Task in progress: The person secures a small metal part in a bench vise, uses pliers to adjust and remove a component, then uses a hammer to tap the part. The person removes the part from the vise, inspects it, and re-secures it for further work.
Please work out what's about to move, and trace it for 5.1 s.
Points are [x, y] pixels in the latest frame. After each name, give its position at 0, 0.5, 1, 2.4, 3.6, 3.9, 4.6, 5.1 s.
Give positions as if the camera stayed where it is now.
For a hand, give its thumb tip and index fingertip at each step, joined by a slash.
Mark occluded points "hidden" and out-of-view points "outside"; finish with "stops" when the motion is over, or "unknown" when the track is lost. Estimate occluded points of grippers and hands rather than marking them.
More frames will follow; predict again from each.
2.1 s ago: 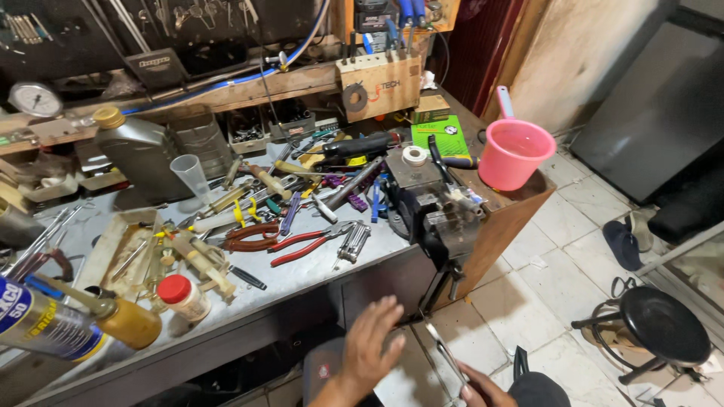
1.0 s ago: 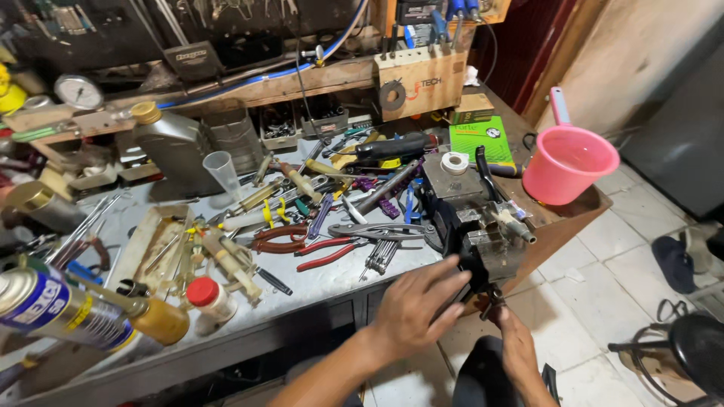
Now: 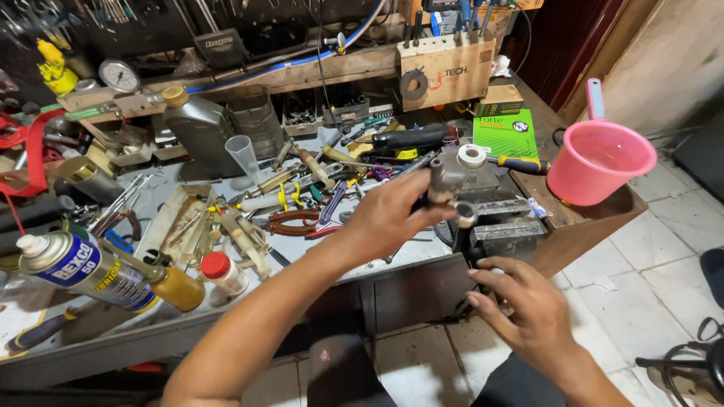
small metal valve part with black lever: [448, 190] [434, 349] [435, 360] [397, 359] [404, 368] [403, 367] [402, 369] [400, 363]
left hand: [453, 212]/[448, 193] [432, 361]/[429, 348] [436, 366]/[436, 341] [388, 331]/[398, 337] [408, 343]/[409, 348] [407, 343]/[409, 346] [399, 335]/[403, 344] [393, 334]/[410, 345]
right hand: [473, 296]/[473, 276] [462, 375]/[462, 344] [456, 375]/[455, 366] [428, 383]/[436, 375] outside/[434, 351] outside/[437, 348] [443, 385]/[446, 373] [442, 384]/[452, 394]

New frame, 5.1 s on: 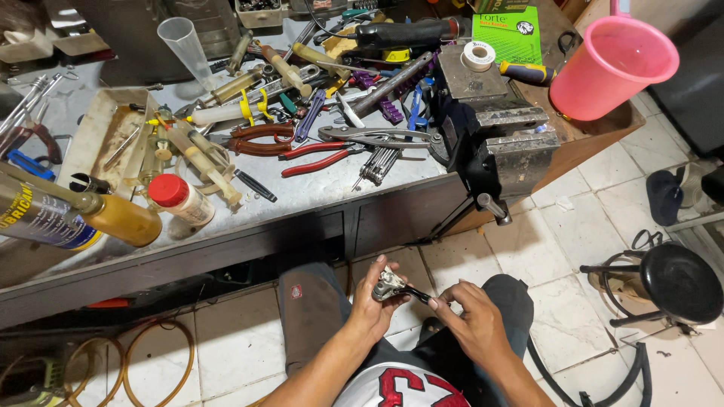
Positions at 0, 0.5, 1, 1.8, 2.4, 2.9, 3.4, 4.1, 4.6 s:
small metal valve part with black lever: [390, 285] [399, 291] [401, 295] [404, 297] [405, 296] [406, 296] [409, 297] [421, 331] [427, 337]
left hand: [382, 257]/[398, 266] [398, 273]/[396, 263] [401, 283]/[400, 271] [405, 285]/[403, 273] [406, 289]/[408, 280] [406, 288]/[406, 276] [412, 289]/[409, 275] [437, 330]/[431, 316] [442, 337]/[437, 321]
right hand: [433, 303]/[443, 310] [420, 325]/[424, 279] [402, 334]/[425, 268] [402, 337]/[426, 276] [403, 338]/[426, 280] [404, 339]/[429, 277] [406, 337]/[427, 281] [426, 330]/[417, 288] [431, 337]/[420, 294]

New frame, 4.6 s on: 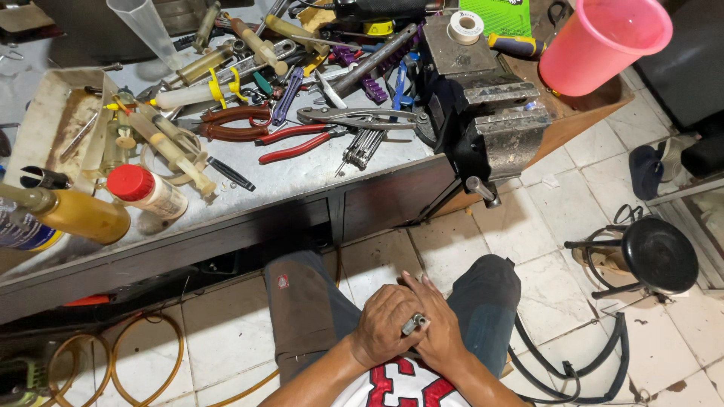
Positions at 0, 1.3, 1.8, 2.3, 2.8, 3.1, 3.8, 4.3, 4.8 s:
small metal valve part with black lever: [414, 323] [427, 280] [403, 284] [390, 283] [392, 281] [392, 279] [394, 280] [394, 281] [380, 245]
left hand: [428, 324]/[423, 307] [439, 289]/[446, 268] [408, 287]/[409, 261] [378, 268]/[403, 262] [381, 265]/[398, 274] [382, 271]/[386, 279] [391, 283]/[385, 275] [391, 284]/[383, 278] [377, 262]/[374, 244]
right hand: [418, 323]/[407, 280] [445, 301]/[440, 297] [417, 302]/[404, 303] [405, 304]/[396, 308] [414, 303]/[409, 307] [416, 301]/[412, 301] [409, 295]/[400, 302] [404, 293]/[391, 302] [383, 273]/[376, 269]

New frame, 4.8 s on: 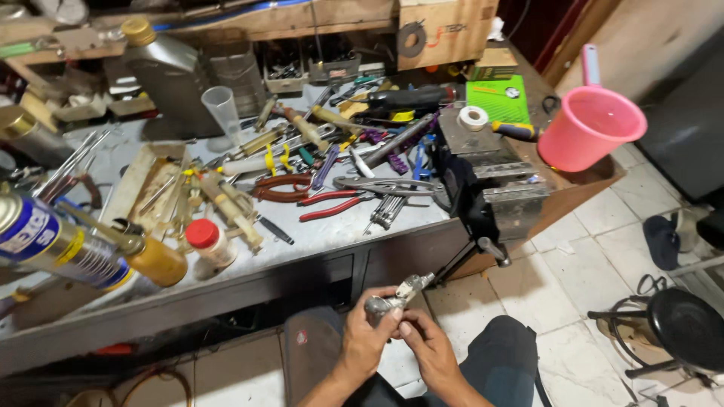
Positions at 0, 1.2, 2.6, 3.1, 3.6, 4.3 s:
small metal valve part with black lever: [400, 296] [484, 164] [511, 165] [514, 167] stops
steel vise handle: [463, 259] [463, 259] [524, 252] [474, 270] [515, 257] [468, 269]
left hand: [398, 311]/[395, 294] [477, 179]/[471, 154] [489, 180]/[495, 152] stops
right hand: [403, 324]/[395, 320] [463, 336]/[452, 337] [574, 240]/[573, 232] [486, 281]/[468, 281] [555, 259]/[557, 241] [441, 275]/[420, 280]

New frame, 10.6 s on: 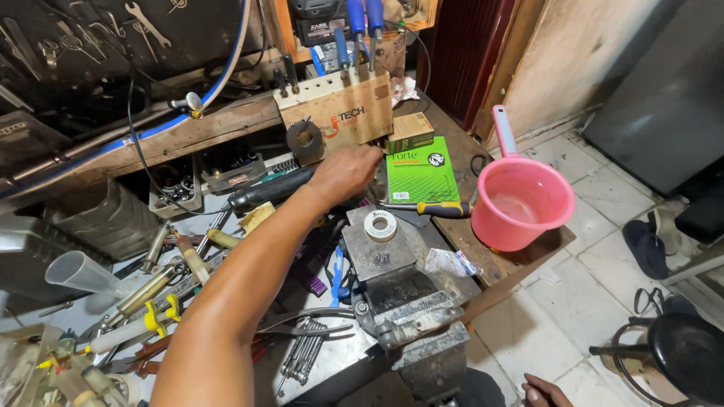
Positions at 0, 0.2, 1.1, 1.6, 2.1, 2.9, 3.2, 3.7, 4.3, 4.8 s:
red-handled screwdriver: [377, 153] [369, 148] [427, 323] [434, 332] [452, 336] [445, 275] [458, 293] [457, 306] [511, 308] [497, 304]
left hand: [376, 163]/[374, 162] [379, 156]/[374, 134] [440, 332]/[424, 276] [444, 337]/[430, 278] [459, 311]/[447, 275] [495, 272]/[513, 223] [509, 302]/[530, 250] [497, 313]/[506, 258] [461, 322]/[466, 308] [457, 305]/[460, 295]
right hand: [535, 390]/[529, 377] [547, 373]/[540, 359] outside/[586, 402] outside/[583, 394] [490, 313]/[445, 264] [449, 226]/[437, 246] [452, 252]/[447, 279] [457, 258]/[472, 296] [568, 238]/[486, 226] [517, 242]/[471, 238]

